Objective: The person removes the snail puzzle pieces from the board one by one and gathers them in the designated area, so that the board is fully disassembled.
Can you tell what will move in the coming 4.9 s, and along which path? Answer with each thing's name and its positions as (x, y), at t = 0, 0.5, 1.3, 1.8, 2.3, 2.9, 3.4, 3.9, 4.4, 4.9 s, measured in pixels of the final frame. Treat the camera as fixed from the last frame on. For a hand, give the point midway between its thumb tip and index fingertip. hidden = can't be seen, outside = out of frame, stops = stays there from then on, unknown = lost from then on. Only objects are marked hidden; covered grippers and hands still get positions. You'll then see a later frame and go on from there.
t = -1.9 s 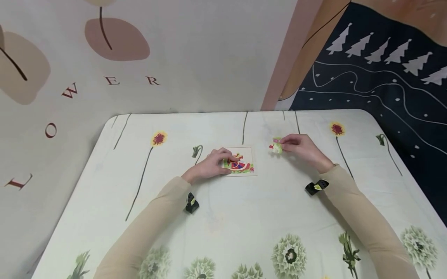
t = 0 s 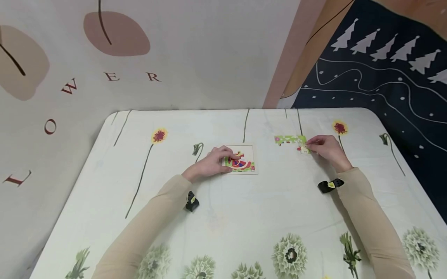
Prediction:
right hand: (302, 145) (301, 145) (299, 145) (282, 145) (265, 146) (242, 153) (236, 155) stops

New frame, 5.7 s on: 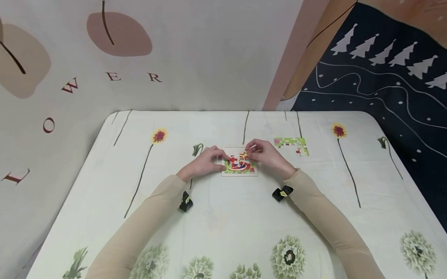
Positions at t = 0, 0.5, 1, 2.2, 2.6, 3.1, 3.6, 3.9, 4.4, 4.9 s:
red and yellow jigsaw piece with upper snail shell: (243, 159) (253, 159) (266, 159) (290, 156) (292, 152) stops
right hand: (241, 153) (251, 154) (263, 154) (288, 150) (288, 144) (288, 147) (288, 147) (288, 147) (285, 145) (266, 148)

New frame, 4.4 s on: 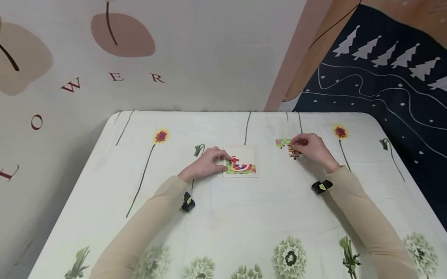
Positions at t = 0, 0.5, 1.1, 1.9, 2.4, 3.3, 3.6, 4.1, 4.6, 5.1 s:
green jigsaw edge piece with red snail head: (233, 161) (233, 161) (233, 161) (233, 161) (234, 160) (239, 157) (243, 156) (254, 155) (264, 152) (276, 150)
right hand: (286, 146) (268, 149) (247, 156) (231, 157) (230, 158) (233, 153) (239, 153) (249, 151) (260, 148) (271, 146)

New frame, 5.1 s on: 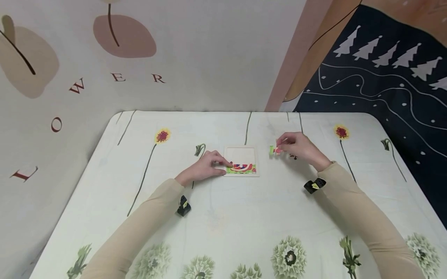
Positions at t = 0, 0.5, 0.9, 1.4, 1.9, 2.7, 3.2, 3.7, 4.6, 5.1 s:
green jigsaw edge piece with red snail head: (276, 150) (284, 151) stops
left hand: (223, 170) (223, 170) (222, 170) (222, 170) (222, 171) (223, 170) (229, 169) stops
right hand: (272, 146) (280, 147) (281, 148) (280, 148) (280, 148) (278, 148) (268, 151) (255, 160) (247, 165) (247, 164)

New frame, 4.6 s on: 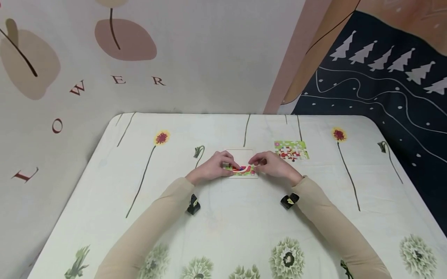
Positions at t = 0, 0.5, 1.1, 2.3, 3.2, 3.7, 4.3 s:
green jigsaw corner piece with snail tail: (251, 170) (250, 169) (250, 169) (271, 169) (293, 165) (303, 164) (307, 164)
right hand: (246, 167) (246, 166) (247, 165) (268, 164) (288, 158) (298, 157) (302, 158)

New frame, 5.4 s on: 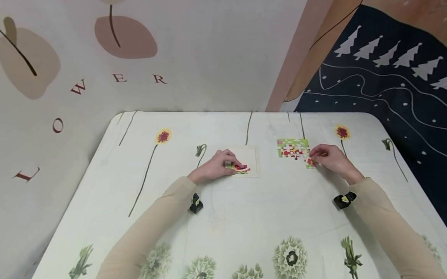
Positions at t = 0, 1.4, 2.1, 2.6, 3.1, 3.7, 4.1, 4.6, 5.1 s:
jigsaw edge piece with purple shell and snail belly: (242, 169) (242, 169) (242, 169) (242, 169) (241, 168) (241, 169) (242, 170) (247, 168) (259, 167)
right hand: (305, 157) (261, 158) (244, 163) (242, 166) (241, 167) (240, 166) (240, 166) (246, 165) (257, 162)

